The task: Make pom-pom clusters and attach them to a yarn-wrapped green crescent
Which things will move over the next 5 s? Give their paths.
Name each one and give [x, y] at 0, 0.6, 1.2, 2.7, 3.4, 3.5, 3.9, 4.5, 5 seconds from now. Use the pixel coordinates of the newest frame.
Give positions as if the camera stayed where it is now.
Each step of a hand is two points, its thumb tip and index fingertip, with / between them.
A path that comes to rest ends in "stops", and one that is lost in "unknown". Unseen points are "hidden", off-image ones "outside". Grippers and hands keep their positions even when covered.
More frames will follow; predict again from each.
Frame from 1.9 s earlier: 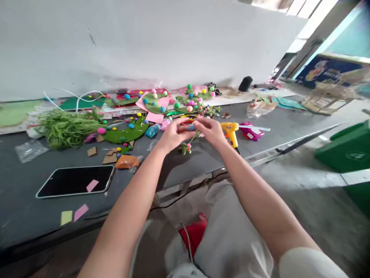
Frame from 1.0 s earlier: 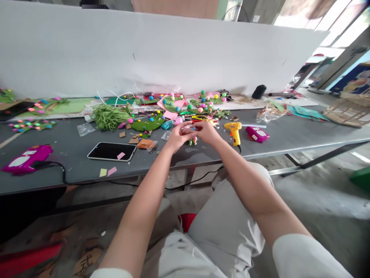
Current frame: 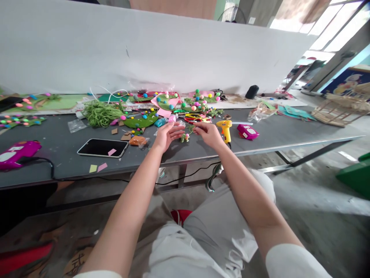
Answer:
small blue clay piece: [193, 129] [191, 131] [189, 133] [189, 131] [189, 131] [189, 131] [186, 133] [187, 130] [187, 130]
left hand: [175, 122]/[179, 124] [178, 125]/[181, 126] [186, 131]/[186, 129] [184, 130]/[183, 128] [186, 132]/[184, 129] [187, 132]/[186, 129] [185, 130]/[183, 132] [186, 131]/[184, 132] [186, 132]/[186, 128]
right hand: [192, 128]/[192, 127] [192, 127]/[193, 134] [187, 134]/[185, 132] [194, 129]/[191, 128] [189, 131]/[190, 135] [189, 132]/[190, 132] [188, 134]/[189, 134] [190, 133]/[187, 130] [189, 133]/[186, 131]

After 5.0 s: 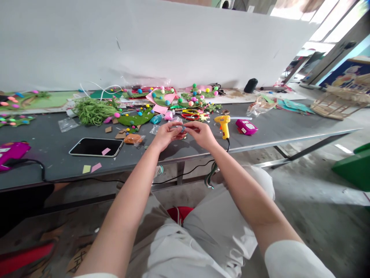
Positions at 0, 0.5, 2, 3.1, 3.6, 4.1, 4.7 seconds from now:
left hand: [183, 128]/[182, 125] [183, 129]/[183, 126] [186, 134]/[184, 130] [178, 122]/[178, 123] [175, 120]/[177, 124] [180, 124]/[181, 133] [183, 126]/[181, 137]

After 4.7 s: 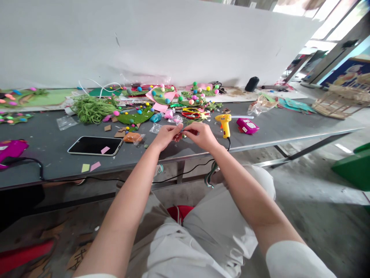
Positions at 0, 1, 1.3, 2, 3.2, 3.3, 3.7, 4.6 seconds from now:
yellow hot glue gun: [224, 122] [224, 122] [224, 122] [224, 122] [224, 122] [224, 122] [224, 122] [220, 115]
small blue clay piece: [182, 130] [184, 129] [184, 128] hidden [178, 123] [174, 128] [169, 120] hidden
left hand: [183, 125]/[181, 136] [184, 127]/[183, 131] [185, 128]/[183, 132] [182, 125]/[179, 129] [178, 128]/[179, 119] [183, 128]/[182, 120] [172, 116]/[174, 122] [170, 115]/[173, 125]
right hand: [183, 132]/[183, 133] [190, 127]/[187, 126] [186, 127]/[190, 132] [192, 122]/[189, 126] [182, 121]/[185, 123] [180, 122]/[183, 122] [188, 115]/[191, 121] [215, 123]/[217, 125]

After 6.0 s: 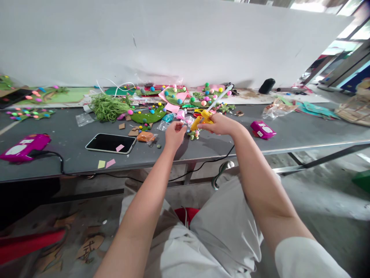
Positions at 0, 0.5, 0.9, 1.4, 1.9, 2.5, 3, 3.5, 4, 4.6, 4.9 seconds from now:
yellow hot glue gun: [203, 118] [203, 120] [203, 119] [210, 114] [232, 114] [247, 118] [248, 122] [243, 123] stops
left hand: [185, 127]/[184, 126] [185, 127]/[185, 127] [186, 128]/[187, 127] [187, 128]/[188, 125] [191, 132]/[192, 132] [187, 128]/[190, 129] [185, 135]/[191, 129] [189, 128]/[192, 126] [175, 120]/[177, 120] [184, 122]/[188, 117] [185, 116]/[187, 115]
right hand: [197, 127]/[206, 130] [196, 128]/[208, 130] [197, 128]/[211, 130] [203, 122]/[214, 128] [221, 120]/[228, 126] [238, 122]/[242, 130] [240, 123]/[243, 130] [243, 132]/[255, 140] [198, 117]/[201, 124] [199, 123]/[198, 124] [196, 118]/[197, 121]

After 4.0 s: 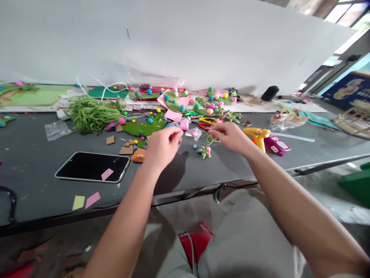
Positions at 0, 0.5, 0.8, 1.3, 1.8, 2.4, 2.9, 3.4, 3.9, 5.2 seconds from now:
small bag of light pink clay: [195, 134] [196, 132] [197, 127] [203, 129] [200, 128] [210, 124] [227, 127] [227, 127] hidden hidden
bag of orange clay: [140, 156] [140, 156] [140, 156] [140, 156] [140, 156] [140, 156] [140, 156] [153, 152] [183, 131] [168, 137]
left hand: [182, 136]/[185, 136] [190, 135]/[195, 129] [192, 128]/[194, 127] [205, 129]/[198, 132] [202, 130]/[194, 126] [164, 114]/[162, 110] [138, 135]/[138, 124] [151, 154]/[155, 149] [185, 136]/[187, 127] [171, 141]/[173, 131]
right hand: [210, 131]/[213, 140] [207, 135]/[205, 136] [206, 131]/[205, 134] [209, 131]/[207, 128] [203, 126]/[203, 125] [210, 119]/[211, 118] [195, 126]/[193, 122] [197, 128]/[196, 124] [192, 136]/[190, 132] [192, 148]/[196, 148]

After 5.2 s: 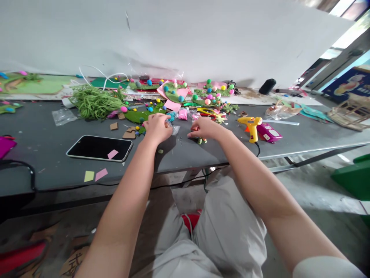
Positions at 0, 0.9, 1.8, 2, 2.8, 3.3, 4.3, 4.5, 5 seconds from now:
bag of orange clay: [166, 124] [165, 140] [165, 140] [165, 140] hidden hidden hidden hidden hidden
left hand: [170, 128]/[172, 119] [183, 118]/[182, 115] [185, 119]/[185, 117] [187, 123]/[184, 122] [189, 127]/[183, 130] [189, 126]/[184, 129] [189, 124]/[185, 125] [188, 125]/[183, 129] [189, 124]/[184, 128]
right hand: [189, 135]/[193, 135] [182, 116]/[178, 115] [190, 112]/[187, 111] [181, 117]/[180, 121] [184, 116]/[185, 121] [182, 119]/[182, 121] [178, 119]/[179, 123] [185, 112]/[187, 119] [181, 117]/[181, 121]

